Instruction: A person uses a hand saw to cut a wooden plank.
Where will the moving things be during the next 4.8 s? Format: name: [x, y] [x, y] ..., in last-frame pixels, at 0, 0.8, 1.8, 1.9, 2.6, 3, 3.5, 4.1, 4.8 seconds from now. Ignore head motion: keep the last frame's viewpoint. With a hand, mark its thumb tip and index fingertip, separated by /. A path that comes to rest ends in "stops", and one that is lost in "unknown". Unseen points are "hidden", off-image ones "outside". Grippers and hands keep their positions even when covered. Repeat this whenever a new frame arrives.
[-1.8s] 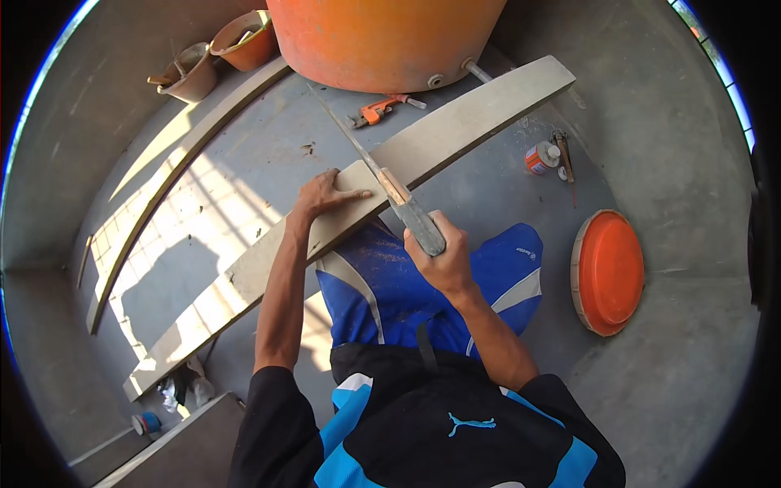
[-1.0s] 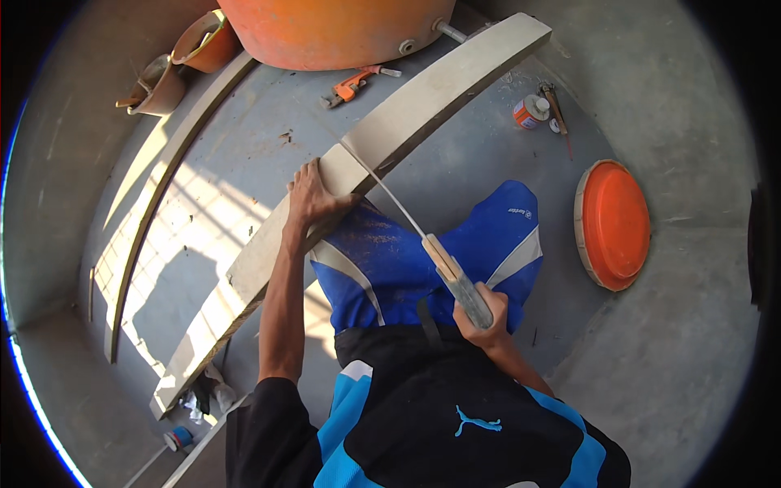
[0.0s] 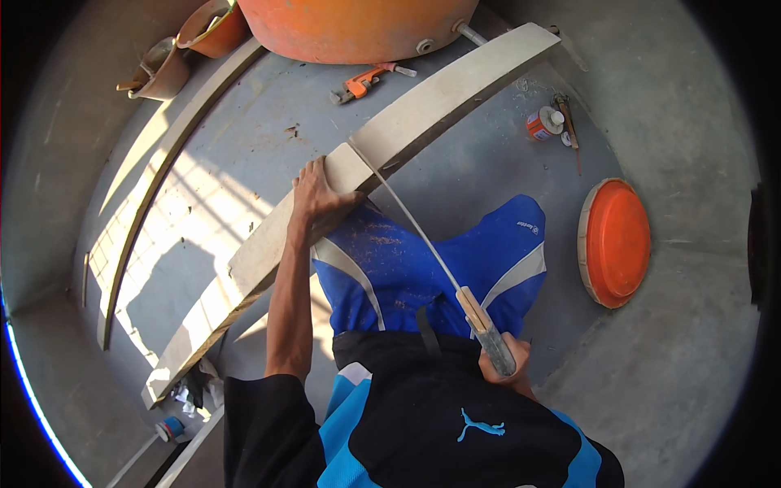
hand saw with grey wooden handle: [448, 273] [365, 165] [456, 277] [453, 274] [376, 156] [389, 159] [331, 146] stops
wide pale wooden plank: [338, 177] [344, 173] [344, 174] [340, 177] [351, 171] [358, 163] [349, 145] stops
left hand: [359, 186]/[322, 149] [364, 195]/[329, 157] [358, 197]/[319, 157] [359, 197]/[320, 157] [374, 192]/[338, 150] [379, 185]/[345, 148] [339, 179]/[318, 146] [345, 177]/[325, 150] [345, 177]/[325, 146]
right hand: [486, 325]/[486, 323] [409, 239]/[423, 235] [472, 319]/[474, 315] [476, 322]/[477, 318] [430, 233]/[443, 237] [427, 236]/[436, 232] [384, 229]/[405, 192] [448, 221]/[460, 199] [447, 219]/[449, 217]

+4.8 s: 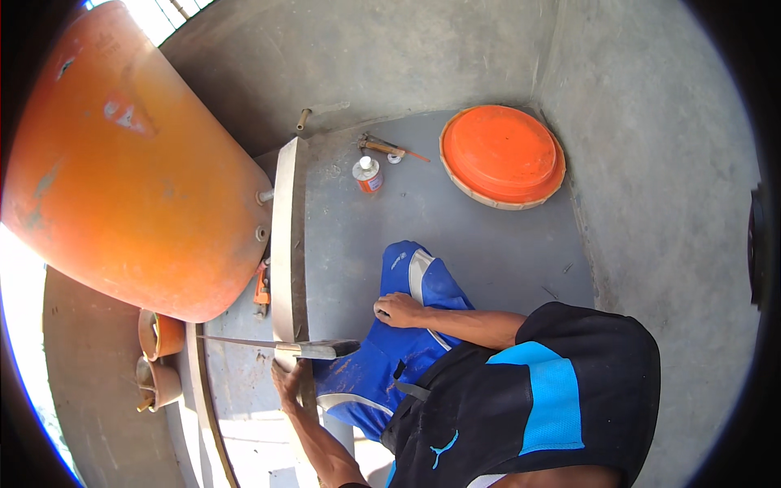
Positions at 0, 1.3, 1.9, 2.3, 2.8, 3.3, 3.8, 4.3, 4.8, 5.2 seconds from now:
hand saw with grey wooden handle: [278, 346] [278, 347] [306, 343] [379, 345] [382, 346] [384, 348] [388, 345] [384, 348] [341, 349] [390, 347]
wide pale wooden plank: [290, 335] [290, 333] [306, 361] [309, 362] [307, 361] [306, 361] [306, 360] [304, 365] [305, 368] [303, 361]
left hand: [303, 359]/[279, 353] [310, 366]/[274, 359] [331, 373]/[287, 361] [330, 370]/[285, 358] [327, 368]/[284, 355] [327, 369]/[286, 356] [328, 371]/[285, 356] [325, 377]/[284, 360] [322, 372]/[286, 354] [316, 374]/[287, 358]
right hand: [377, 314]/[379, 311] [354, 371]/[340, 340] [336, 365]/[345, 356] [420, 361]/[428, 352] [415, 359]/[422, 355] [435, 366]/[432, 359] [427, 363]/[424, 357] [414, 366]/[410, 360] [378, 364]/[376, 358] [422, 363]/[411, 356]

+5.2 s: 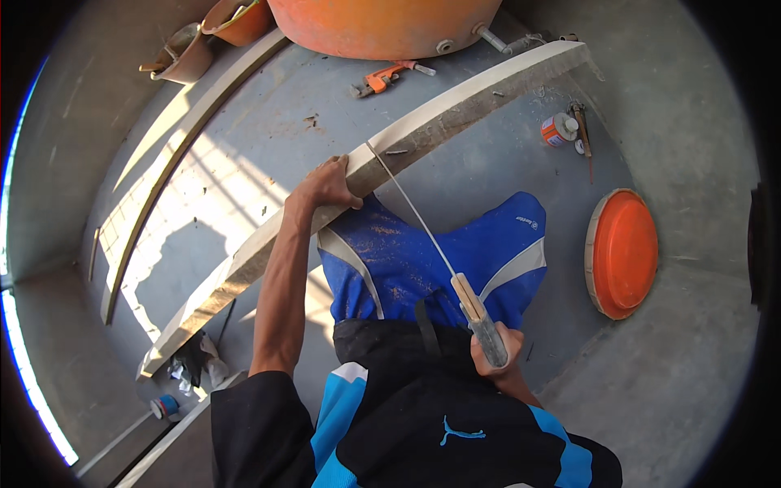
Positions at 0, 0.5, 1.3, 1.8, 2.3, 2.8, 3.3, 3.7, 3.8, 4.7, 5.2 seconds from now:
hand saw with grey wooden handle: [447, 262] [421, 227] [447, 271] [427, 242] [411, 212] [368, 137] [353, 117] [357, 123] [348, 130] [364, 143] [403, 188]
wide pale wooden plank: [354, 177] [349, 177] [345, 170] [341, 166] [341, 164] [346, 166] [341, 158] [342, 159] [330, 161] [347, 169] [357, 184]
left hand: [354, 201]/[340, 157] [351, 199]/[348, 168] [342, 201]/[345, 173] [341, 188]/[341, 169] [343, 189]/[341, 167] [345, 184]/[342, 166] [340, 178]/[340, 165] [345, 178]/[342, 164] [337, 181]/[336, 168] [350, 194]/[346, 164] [371, 202]/[337, 154]
right hand: [468, 315]/[468, 300] [448, 283]/[454, 283] [463, 321]/[465, 306] [450, 296]/[452, 285] [440, 268]/[444, 268] [416, 216]/[423, 220] [408, 206]/[417, 211] [393, 184]/[403, 190] [394, 203]/[404, 207] [411, 212]/[424, 220] [429, 252]/[440, 244]

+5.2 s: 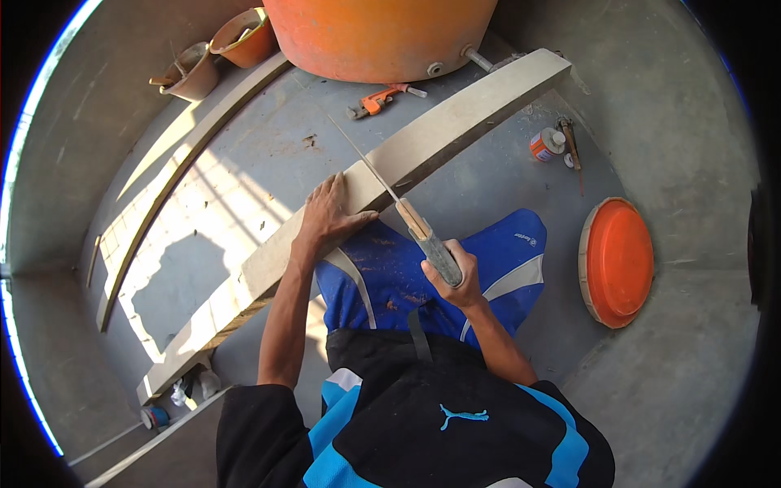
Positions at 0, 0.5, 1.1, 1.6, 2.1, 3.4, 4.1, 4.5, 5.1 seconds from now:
hand saw with grey wooden handle: [395, 198] [426, 246] [385, 204] [395, 191] [362, 186] [407, 216] [392, 222] [402, 225] [402, 236]
wide pale wooden plank: [353, 198] [347, 203] [351, 222] [339, 256] [345, 223] [384, 201] [370, 224] [377, 225] [367, 234]
left hand: [366, 215]/[333, 169] [365, 208]/[339, 192] [372, 205]/[349, 196] [393, 216]/[372, 217] [363, 210]/[345, 201] [364, 218]/[344, 200] [378, 231]/[350, 208] [380, 233]/[353, 207] [381, 242]/[354, 214]
right hand: [421, 260]/[432, 252] [450, 315]/[463, 310] [419, 297]/[436, 286] [450, 288]/[459, 279] [409, 288]/[424, 263] [425, 287]/[427, 264] [429, 298]/[434, 279] [436, 300]/[437, 279] [435, 295]/[436, 280]

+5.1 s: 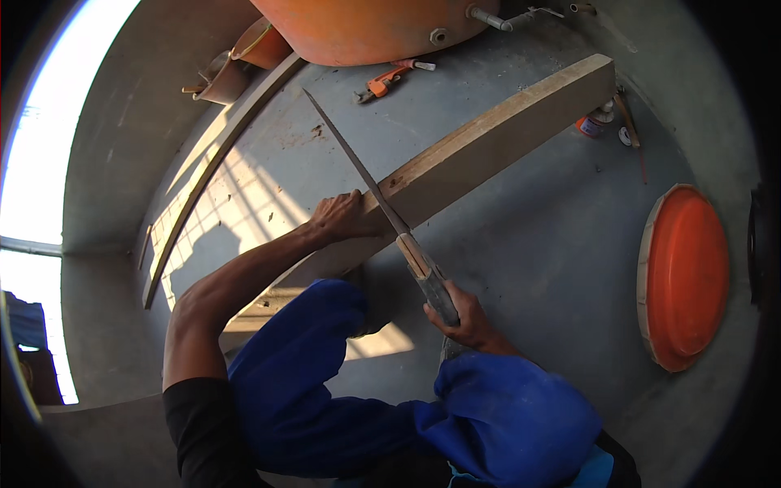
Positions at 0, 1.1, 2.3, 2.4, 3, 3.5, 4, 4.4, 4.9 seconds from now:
hand saw with grey wooden handle: [397, 223] [398, 199] [404, 216] [406, 236] [446, 304] [460, 314] [461, 309] [459, 305] [473, 321]
wide pale wooden plank: [372, 222] [378, 198] [369, 208] [363, 210] [366, 214] [377, 210] stops
left hand: [386, 231]/[361, 199] [391, 200]/[368, 184] [396, 208]/[365, 185] [392, 207]/[362, 184] [390, 206]/[363, 190] [393, 206]/[367, 188] [397, 207]/[370, 188] [392, 214]/[364, 194] [396, 209]/[367, 191]
right hand: [433, 303]/[438, 285] [447, 299]/[458, 259] [429, 272]/[445, 274] [438, 299]/[451, 299] [462, 365]/[464, 353] [479, 382]/[479, 371] [476, 361]/[477, 352] [475, 370]/[474, 357] [493, 397]/[490, 379]

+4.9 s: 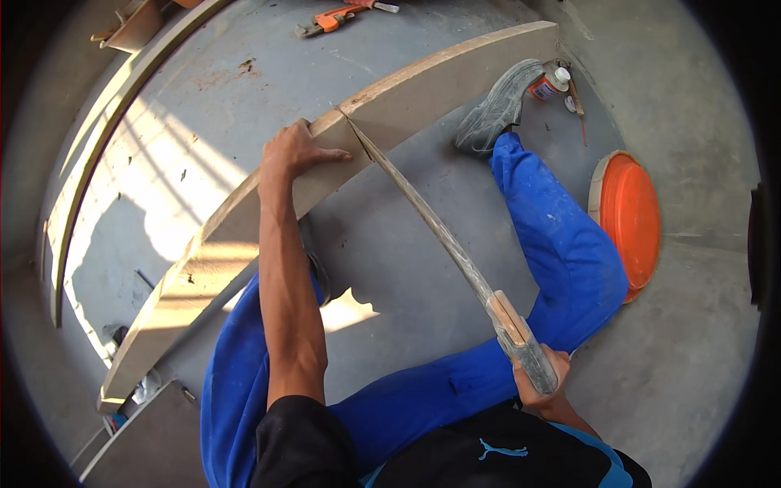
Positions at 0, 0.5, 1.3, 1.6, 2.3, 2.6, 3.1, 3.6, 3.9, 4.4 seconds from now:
hand saw with grey wooden handle: [469, 268] [461, 269] [375, 177] [361, 125] [429, 233] [339, 120] [397, 200] [418, 228] [378, 134] [370, 125]
wide pale wooden plank: [320, 162] [324, 165] [305, 166] [324, 163] [304, 169] [314, 171] [299, 168] [298, 167] [322, 161] [322, 160]
left hand: [345, 158]/[304, 141] [347, 164]/[307, 140] [333, 166]/[295, 145] [352, 164]/[312, 142] [335, 159]/[296, 140] [343, 169]/[305, 144] [331, 163]/[290, 143] [329, 167]/[289, 141] [339, 155]/[301, 131] [344, 157]/[306, 131]
right hand: [510, 341]/[504, 324] [499, 335]/[496, 313] [427, 259]/[434, 253] [416, 216]/[424, 218] [468, 294]/[464, 281] [385, 182]/[395, 184] [447, 269]/[459, 268] [461, 299]/[466, 295] [416, 204]/[428, 208] [397, 185]/[409, 184]

